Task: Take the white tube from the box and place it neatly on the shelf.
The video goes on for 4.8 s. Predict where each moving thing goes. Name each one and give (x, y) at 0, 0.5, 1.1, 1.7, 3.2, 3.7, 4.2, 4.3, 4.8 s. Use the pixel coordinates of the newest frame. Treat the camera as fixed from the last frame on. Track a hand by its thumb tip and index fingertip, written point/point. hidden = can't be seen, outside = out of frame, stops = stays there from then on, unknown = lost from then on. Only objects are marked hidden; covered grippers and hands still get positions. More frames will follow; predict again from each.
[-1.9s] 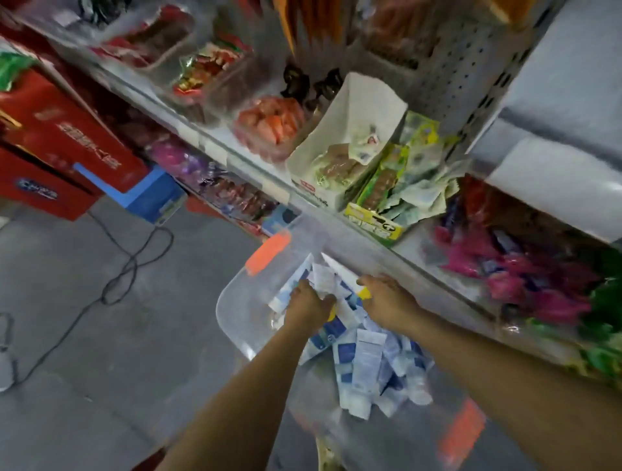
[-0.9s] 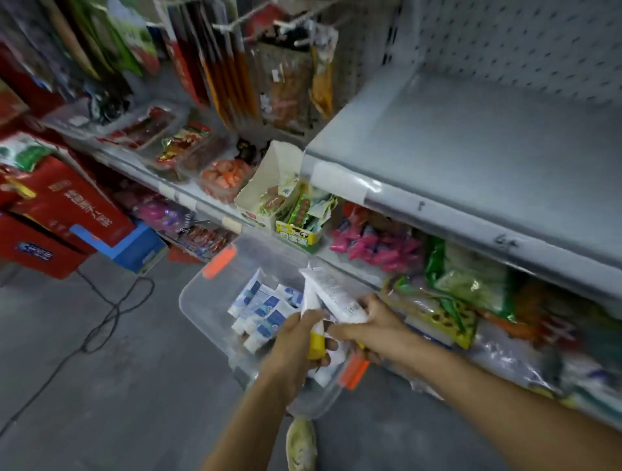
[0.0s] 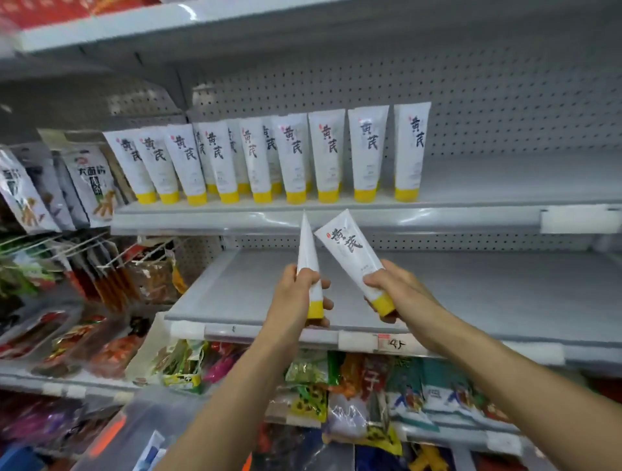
white tube with yellow cap: (355, 260) (495, 128) (449, 144) (467, 119) stops
white tube with yellow cap: (309, 267) (368, 207) (393, 192) (396, 187) (450, 148) stops
left hand: (315, 273)/(319, 272) (376, 215)/(377, 201) (407, 203)/(394, 185) (402, 198)/(411, 178) (414, 225)/(406, 214) (378, 294)/(372, 281) (214, 414)/(215, 412) (187, 434)/(187, 434) outside/(155, 467)
right hand: (364, 278)/(356, 277) (470, 153)/(474, 138) (436, 172)/(442, 149) (448, 167)/(446, 159) (447, 182)/(463, 161) (427, 273)/(419, 257) (255, 387)/(253, 379) (226, 407)/(226, 402) outside

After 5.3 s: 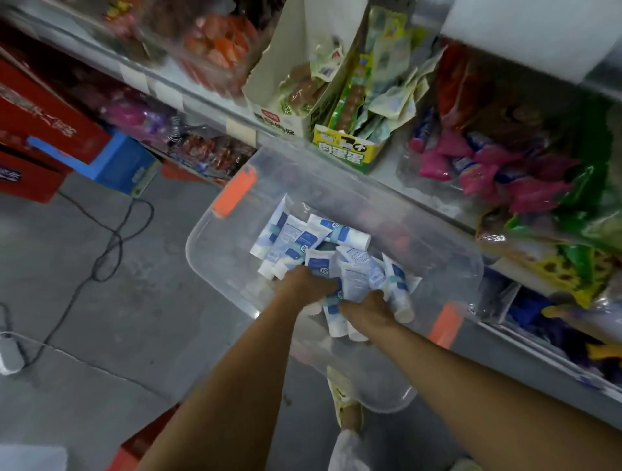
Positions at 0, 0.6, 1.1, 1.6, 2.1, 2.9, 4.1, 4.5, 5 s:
white tube with blue label: (356, 291) outside hidden hidden hidden hidden hidden hidden hidden
white tube with blue label: (318, 274) (571, 379) hidden hidden hidden hidden hidden hidden hidden
left hand: (335, 283)/(318, 275) (601, 405)/(566, 389) unknown
right hand: (338, 300)/(363, 294) outside unknown

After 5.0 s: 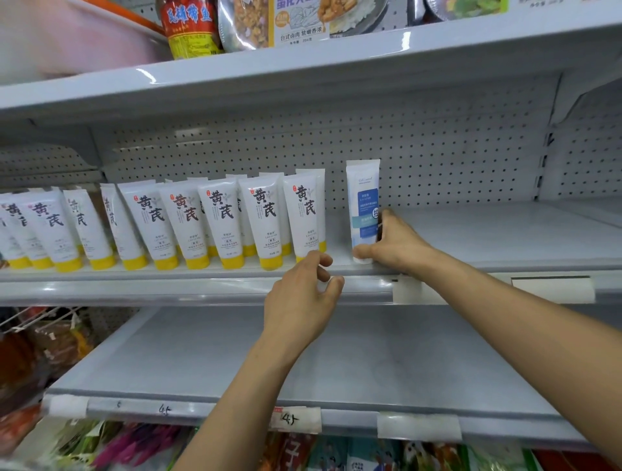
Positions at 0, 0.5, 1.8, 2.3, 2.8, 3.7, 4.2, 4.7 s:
white tube with blue label: hidden hidden outside outside outside outside (459, 285) (444, 195)
white tube with blue label: hidden hidden outside outside outside (249, 445) (345, 316) (375, 267)
left hand: (340, 273)/(332, 260) (326, 312)/(319, 301) outside outside outside (261, 422)/(255, 409) (353, 303)/(341, 279) (377, 260)/(365, 240)
right hand: (352, 251)/(365, 223) (371, 301)/(362, 281) outside outside outside (327, 412)/(334, 434) (422, 266)/(420, 267) (407, 221)/(408, 207)

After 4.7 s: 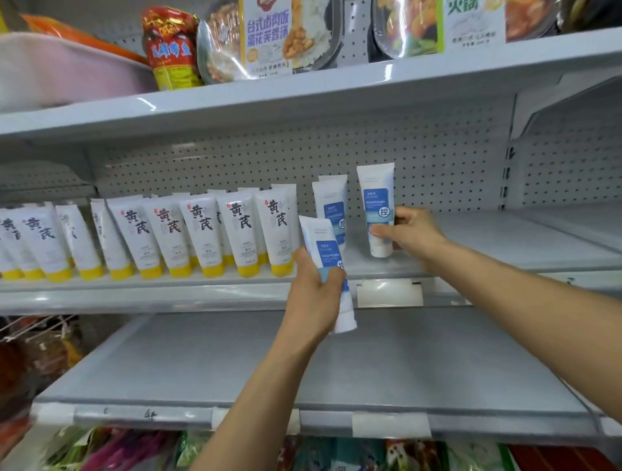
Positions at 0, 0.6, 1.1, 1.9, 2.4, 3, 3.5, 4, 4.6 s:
white tube with blue label: (378, 209) (373, 212) (374, 191) stops
white tube with blue label: (329, 272) (326, 266) (320, 269) (367, 215) (370, 221) stops
left hand: (336, 265)/(325, 248) (332, 257)/(318, 242) (330, 263)/(319, 246) (342, 274)/(333, 257) (344, 278)/(339, 269) (339, 301)/(335, 291) (276, 409)/(271, 397) outside outside
right hand: (369, 230)/(371, 218) (363, 232)/(367, 215) (368, 244)/(366, 232) (354, 255)/(365, 228) (358, 260)/(368, 231) (383, 272)/(383, 245) (290, 412)/(283, 394) outside outside

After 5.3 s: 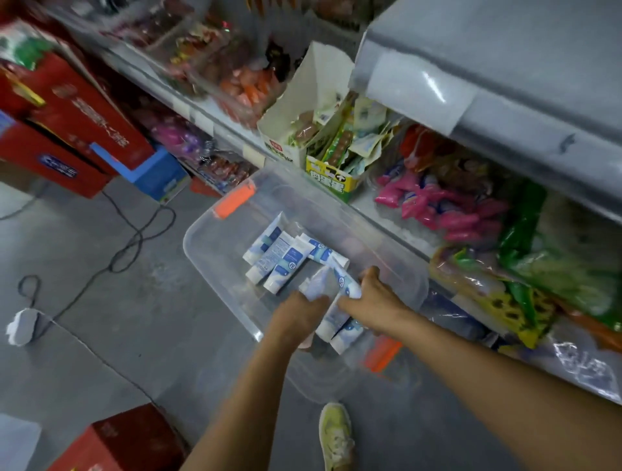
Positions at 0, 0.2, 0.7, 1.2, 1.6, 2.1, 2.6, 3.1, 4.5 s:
white tube with blue label: (346, 282) (425, 329) hidden hidden hidden hidden hidden hidden hidden
white tube with blue label: (314, 294) (351, 303) hidden hidden hidden hidden hidden hidden hidden
left hand: (331, 296)/(321, 305) (367, 318)/(358, 327) unknown
right hand: (341, 298)/(360, 281) (385, 324)/(404, 303) unknown

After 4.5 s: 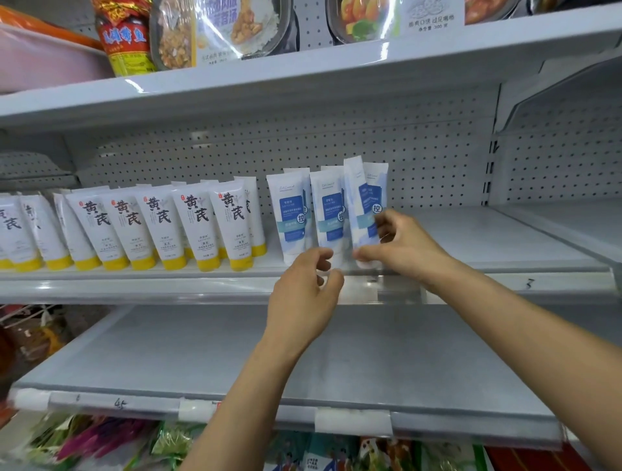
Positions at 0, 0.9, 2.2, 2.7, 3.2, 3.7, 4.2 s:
left hand: (339, 266)/(334, 249) (344, 276)/(344, 269) outside outside outside outside outside
right hand: (349, 255)/(361, 229) (360, 255)/(376, 227) outside/(10, 451) outside outside outside outside

